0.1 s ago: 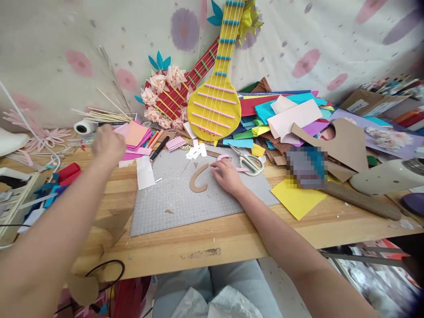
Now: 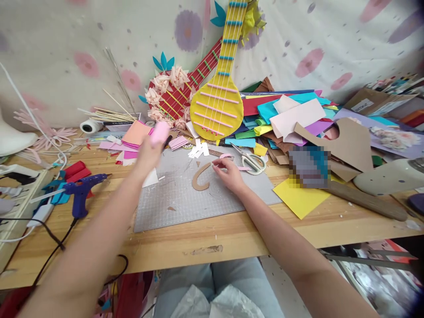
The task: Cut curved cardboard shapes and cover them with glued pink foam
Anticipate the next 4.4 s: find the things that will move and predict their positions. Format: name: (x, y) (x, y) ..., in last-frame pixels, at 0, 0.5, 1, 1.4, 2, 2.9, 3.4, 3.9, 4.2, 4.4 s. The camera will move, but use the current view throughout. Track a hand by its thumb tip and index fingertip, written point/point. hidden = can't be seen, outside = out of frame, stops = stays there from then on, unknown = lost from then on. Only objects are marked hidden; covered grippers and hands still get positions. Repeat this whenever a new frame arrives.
curved brown cardboard piece: (197, 176) hidden hidden hidden (200, 167) (194, 172) (188, 178) stops
folded pink foam sheet: (160, 133) (207, 175) (205, 182) (201, 181) (184, 181) (192, 184) (192, 184) (193, 181) (193, 176) (193, 176)
left hand: (160, 143)/(155, 142) (208, 178)/(204, 173) (196, 177)/(198, 169) (197, 174)/(194, 173) (185, 179)/(183, 177) (190, 174)/(190, 174) (186, 174)/(188, 173) (191, 172)/(188, 172) (187, 168)/(186, 167) (187, 168)/(186, 167)
right hand: (213, 167)/(211, 164) (204, 173)/(212, 175) (204, 178)/(211, 177) (205, 179)/(207, 178) (214, 165)/(207, 165) (199, 184)/(204, 188) (199, 189)/(206, 192) (197, 189)/(200, 177) (200, 182)/(201, 164) (201, 181)/(203, 171)

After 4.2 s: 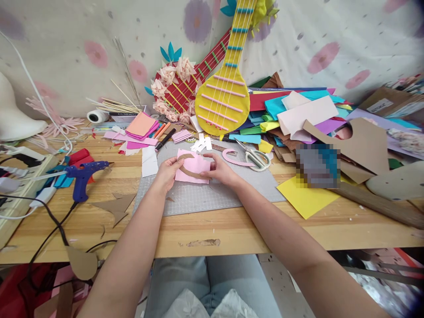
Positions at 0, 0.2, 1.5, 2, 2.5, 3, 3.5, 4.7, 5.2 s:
blue hot glue gun: (83, 175) (83, 175) (83, 175) (83, 175) (83, 175) (81, 173) (190, 147) (280, 138) (228, 155)
left hand: (188, 159)/(187, 158) (188, 159)/(187, 158) (186, 161)/(184, 160) (181, 164)/(179, 156) (155, 159)/(156, 154) (96, 176)/(71, 184) (188, 158)/(181, 152) (181, 171)/(182, 169) (181, 159)/(185, 163)
right hand: (200, 174)/(203, 157) (202, 173)/(205, 164) (207, 171)/(209, 160) (208, 168)/(207, 159) (213, 163)/(214, 153) (214, 163)/(213, 155) (192, 171)/(186, 164) (275, 134)/(266, 144) (222, 161)/(221, 166)

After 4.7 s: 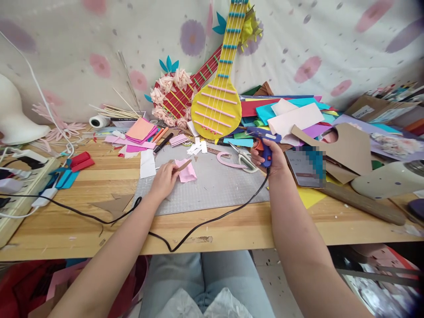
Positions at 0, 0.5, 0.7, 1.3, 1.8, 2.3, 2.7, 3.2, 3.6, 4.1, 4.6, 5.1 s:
blue hot glue gun: (266, 141) (219, 157) (213, 163) (212, 163) (211, 164) (208, 167) (207, 168) (207, 165) (211, 159) stops
left hand: (178, 172)/(178, 171) (177, 161)/(181, 164) (173, 160)/(178, 163) (170, 160)/(176, 163) (171, 160)/(176, 162) (172, 160)/(176, 162) (174, 161)/(179, 163) (180, 163)/(187, 163) (181, 164)/(186, 168) stops
right hand: (262, 137)/(255, 147) (214, 162)/(214, 168) (209, 170)/(213, 174) (207, 169)/(213, 172) (207, 170)/(212, 173) (204, 175)/(210, 177) (202, 175)/(207, 177) (202, 172)/(204, 174) (205, 165)/(212, 170) (209, 159)/(212, 166) (205, 164)/(212, 172) (207, 161)/(213, 170)

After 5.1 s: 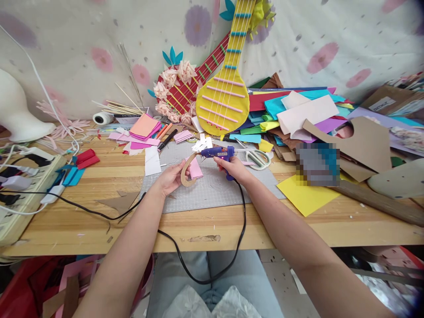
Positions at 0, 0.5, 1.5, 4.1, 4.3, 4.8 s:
curved brown cardboard piece: (184, 170) (184, 172) (183, 172) (183, 168) (182, 168) (177, 165)
blue hot glue gun: (220, 154) (220, 154) (218, 156) (209, 166) (208, 169) (211, 168)
left hand: (186, 160)/(191, 167) (186, 160)/(191, 166) (186, 160)/(192, 166) (183, 159)/(189, 162) (182, 159)/(188, 164) (176, 157)/(182, 158)
right hand: (214, 158)/(220, 168) (213, 159)/(220, 168) (211, 160)/(218, 168) (204, 175)/(206, 176) (204, 179)/(205, 179) (208, 178)/(206, 175)

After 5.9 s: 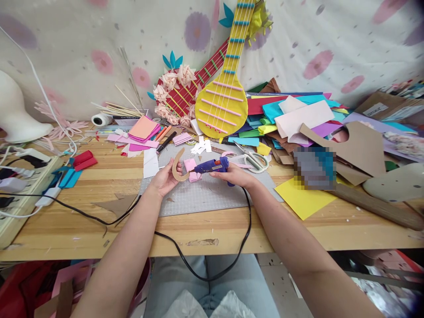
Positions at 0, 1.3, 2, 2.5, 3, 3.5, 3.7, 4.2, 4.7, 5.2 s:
curved brown cardboard piece: (175, 167) (171, 164) (163, 161) (168, 167) (168, 166) (189, 150) (190, 150) (191, 145) (189, 143) (185, 150)
folded pink foam sheet: (192, 170) (192, 170) (192, 170) (192, 170) (192, 170) (189, 173) (187, 172) (177, 166) (178, 177) (178, 176)
blue hot glue gun: (215, 165) (226, 157) (226, 164) stops
left hand: (173, 159)/(180, 159) (167, 156)/(173, 157) (157, 154)/(162, 154) (161, 156)/(166, 156) (162, 156)/(168, 156) (188, 170)/(184, 170) (184, 167)/(182, 169) (173, 170)/(176, 166) (183, 173)/(172, 170) (187, 178)/(185, 174)
right hand: (211, 174)/(207, 171) (221, 162)/(223, 161) (226, 150)/(231, 137) (183, 169)/(180, 164) (176, 171)/(173, 167) (196, 156)/(195, 152) (194, 156)/(194, 152) (194, 150)/(193, 146) (193, 148)/(194, 147) (181, 155)/(185, 156)

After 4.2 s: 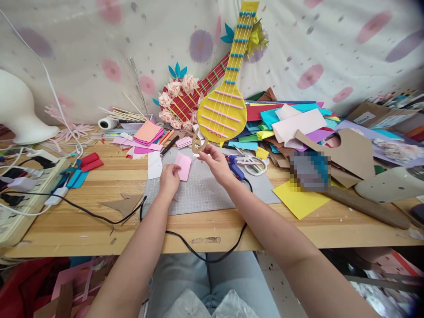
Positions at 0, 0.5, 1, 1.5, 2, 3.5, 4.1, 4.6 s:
curved brown cardboard piece: (195, 148) (194, 146) (190, 152) (181, 166) (179, 165) stops
folded pink foam sheet: (183, 167) (184, 176) (184, 176) hidden hidden (180, 177) (182, 181) (182, 181)
left hand: (176, 171)/(180, 168) (186, 175)/(176, 171) (190, 179)/(188, 176) unknown
right hand: (199, 152)/(197, 149) (198, 150)/(198, 149) (186, 157)/(190, 157) (174, 159)/(180, 161) (172, 153)/(179, 156) stops

